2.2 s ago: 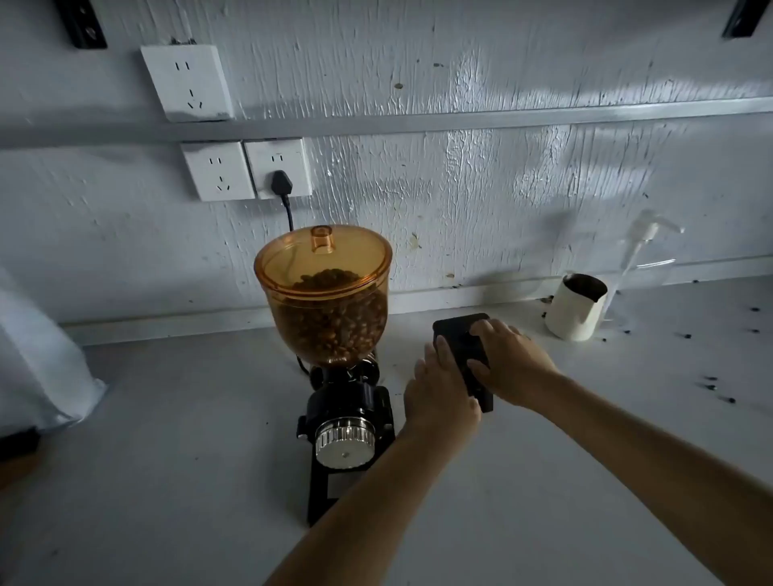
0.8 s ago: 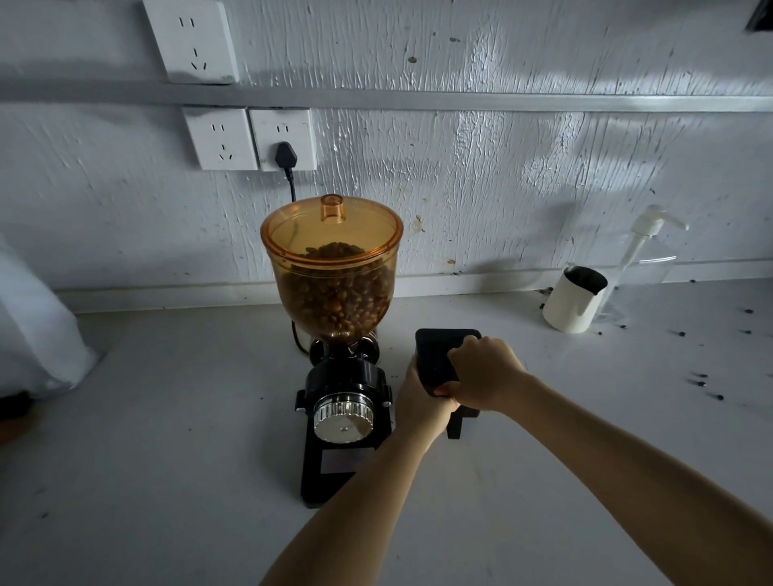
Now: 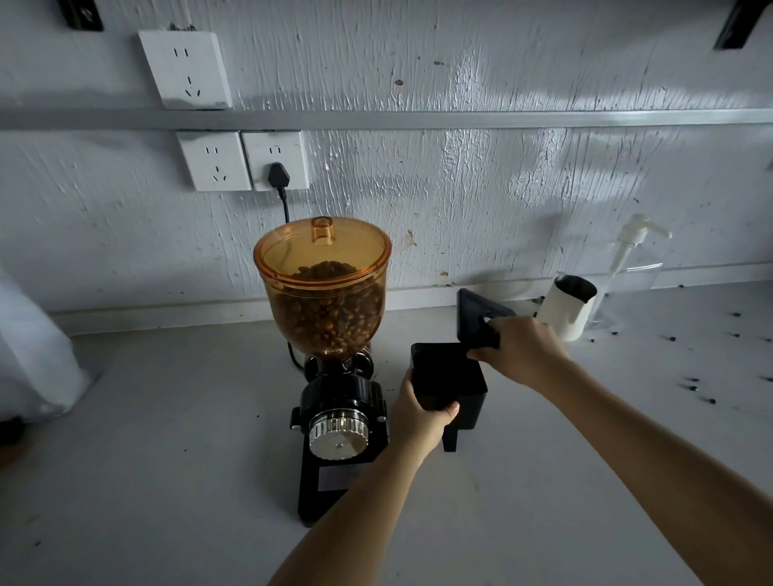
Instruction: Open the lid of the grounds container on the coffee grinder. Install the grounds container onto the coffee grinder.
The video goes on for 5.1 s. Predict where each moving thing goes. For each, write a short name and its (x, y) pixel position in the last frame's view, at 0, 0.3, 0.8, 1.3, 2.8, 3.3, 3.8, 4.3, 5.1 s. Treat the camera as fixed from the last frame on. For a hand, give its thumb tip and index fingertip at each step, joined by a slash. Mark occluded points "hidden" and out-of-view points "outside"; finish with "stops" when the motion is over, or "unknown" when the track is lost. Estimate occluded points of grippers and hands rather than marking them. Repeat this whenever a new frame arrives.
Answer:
black grounds container with handle: (451, 387) (450, 386) (449, 386) (445, 390) (351, 480) (343, 481) (345, 474) stops
flat black container lid: (484, 321) (511, 374) (497, 407) (484, 435) stops
left hand: (457, 403)/(416, 368) (456, 405)/(416, 368) (458, 404)/(415, 369) (456, 411)/(426, 380) (357, 486)/(318, 442) (340, 511)/(310, 370) (334, 486)/(320, 396) (338, 485)/(327, 399) (339, 485)/(328, 399)
right hand: (469, 348)/(494, 343) (498, 401)/(519, 383) (495, 439)/(506, 419) (463, 403)/(460, 375) (366, 486)/(390, 440) (394, 368)/(393, 359) (345, 329)/(334, 349) (347, 326)/(330, 348) (366, 321)/(334, 345)

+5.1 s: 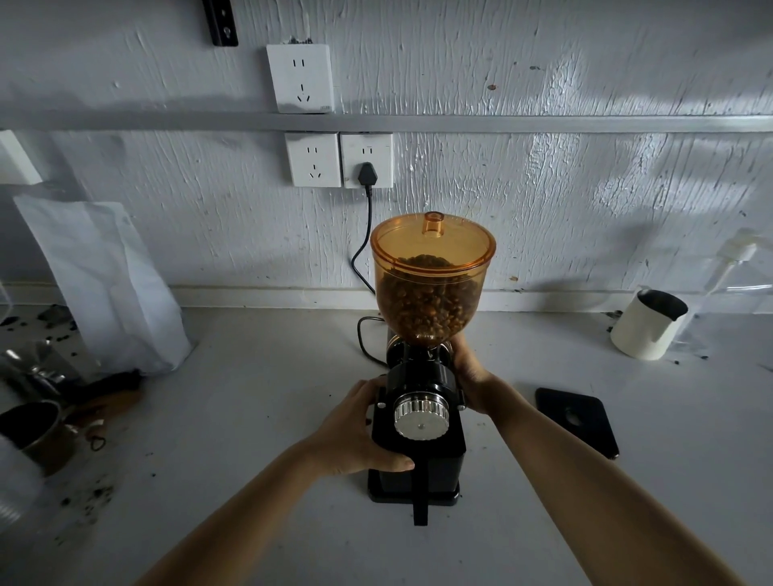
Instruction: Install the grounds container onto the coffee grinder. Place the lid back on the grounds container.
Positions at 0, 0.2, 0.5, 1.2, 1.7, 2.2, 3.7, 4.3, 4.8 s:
left hand: (414, 464)/(408, 383) (415, 466)/(408, 382) (415, 464)/(408, 383) (413, 464)/(405, 385) (410, 468)/(397, 377) (410, 467)/(399, 378) (411, 467)/(403, 382) (411, 470)/(400, 378) (410, 478)/(388, 384)
right hand: (444, 315)/(409, 336) (444, 328)/(416, 338) (441, 329)/(418, 336) (434, 334)/(414, 343) (482, 387)/(456, 391) (490, 337)/(451, 384) (522, 344)/(457, 370) (467, 420)/(464, 373) (426, 472)/(425, 421)

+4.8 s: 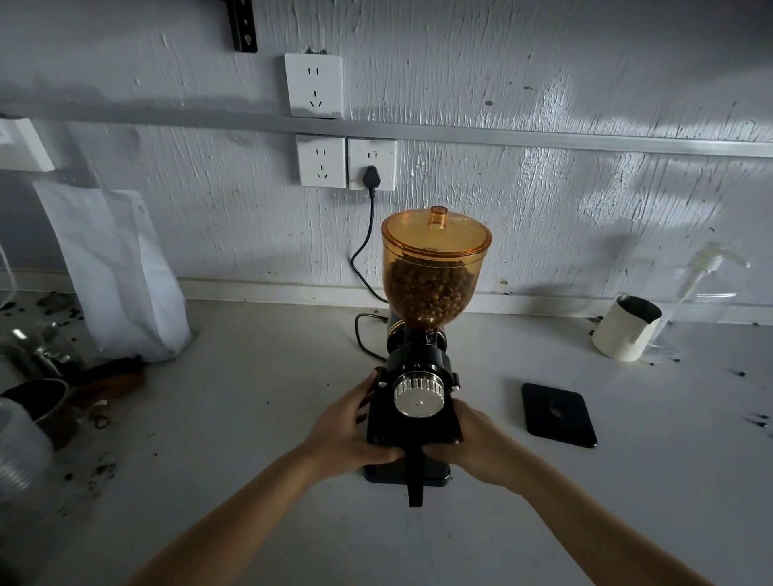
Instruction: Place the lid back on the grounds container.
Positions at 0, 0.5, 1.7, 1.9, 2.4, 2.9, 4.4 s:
black grounds container with handle: (415, 436) (423, 462) (496, 429) stops
flat black container lid: (559, 413) (559, 413) (559, 413) (559, 413) (553, 405) (548, 411) (571, 387)
left hand: (406, 454)/(387, 370) (412, 448)/(404, 403) (490, 462)/(469, 390) (486, 458)/(473, 386) (487, 457)/(480, 379) (489, 458)/(473, 387) (482, 462)/(485, 396)
right hand: (421, 449)/(421, 404) (430, 438)/(446, 444) (505, 457)/(510, 430) (501, 452)/(510, 428) (534, 426)/(554, 411) (532, 437)/(545, 412) (549, 398)/(571, 399)

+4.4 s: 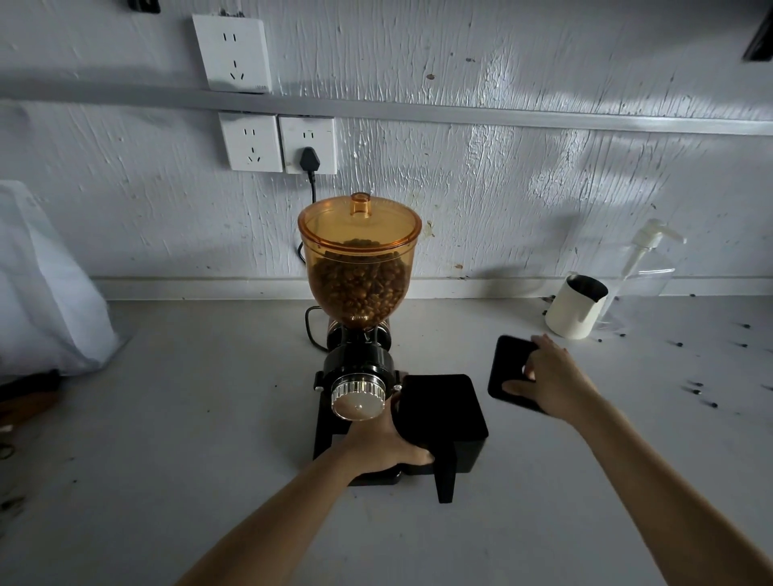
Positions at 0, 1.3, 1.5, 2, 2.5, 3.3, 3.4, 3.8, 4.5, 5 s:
black grounds container with handle: (442, 425) (443, 432) (443, 436) (445, 437) (445, 438) (444, 438) (444, 437) (446, 440) (453, 402) (448, 392)
flat black container lid: (519, 373) (439, 402) (440, 402) (444, 403) (445, 404) (443, 404) (444, 404) (445, 409) (447, 374) (442, 361)
left hand: (431, 458)/(431, 391) (439, 452)/(432, 381) (426, 404)/(424, 363) (418, 405)/(417, 368) (419, 407)/(419, 369) (435, 435)/(421, 373) (430, 449)/(419, 374) (439, 449)/(426, 379) (438, 394)/(423, 346) (454, 445)/(418, 395)
right hand: (500, 385)/(521, 384) (424, 419)/(437, 407) (423, 420)/(436, 409) (463, 419)/(453, 366) (463, 423)/(451, 364) (462, 424)/(451, 365) (463, 427)/(450, 364) (465, 440)/(453, 367) (463, 402)/(454, 342) (457, 386)/(451, 339)

